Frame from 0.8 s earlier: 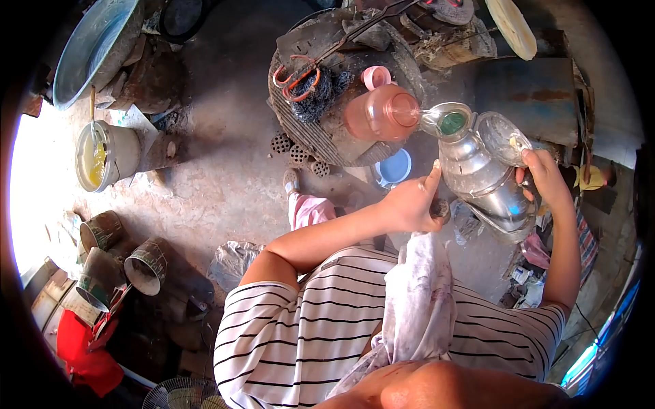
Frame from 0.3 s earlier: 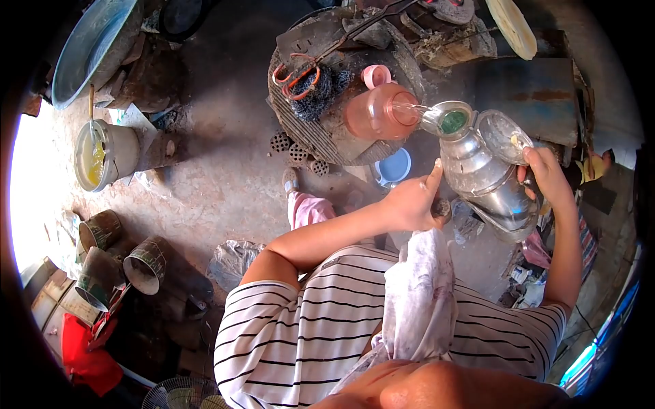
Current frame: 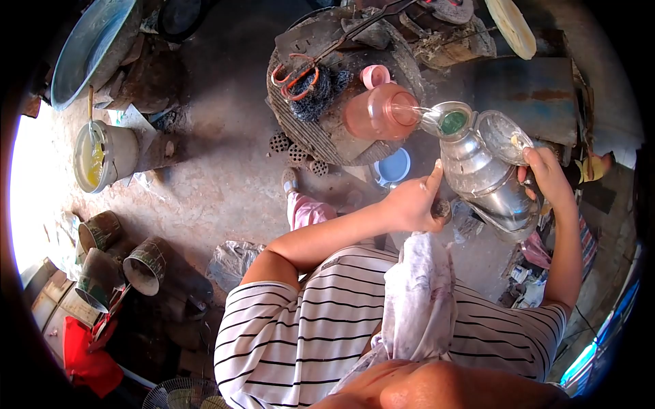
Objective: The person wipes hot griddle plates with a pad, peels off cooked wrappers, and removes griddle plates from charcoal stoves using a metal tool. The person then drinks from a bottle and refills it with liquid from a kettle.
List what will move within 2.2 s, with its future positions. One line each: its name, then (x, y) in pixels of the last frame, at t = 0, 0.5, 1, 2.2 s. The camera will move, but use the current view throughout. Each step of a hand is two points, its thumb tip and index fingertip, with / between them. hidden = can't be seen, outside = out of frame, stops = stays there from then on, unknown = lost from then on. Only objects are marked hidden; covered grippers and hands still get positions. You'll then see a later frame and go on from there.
metal kettle with hinged lid: (486, 173) (485, 173) (483, 172) (458, 173)
left hand: (438, 220)/(437, 167) (436, 221)/(435, 169) (435, 220)/(433, 167) (469, 152)/(472, 124)
right hand: (525, 148)/(523, 175) (523, 149)/(523, 176) (523, 151)/(521, 178) (476, 183)/(472, 189)

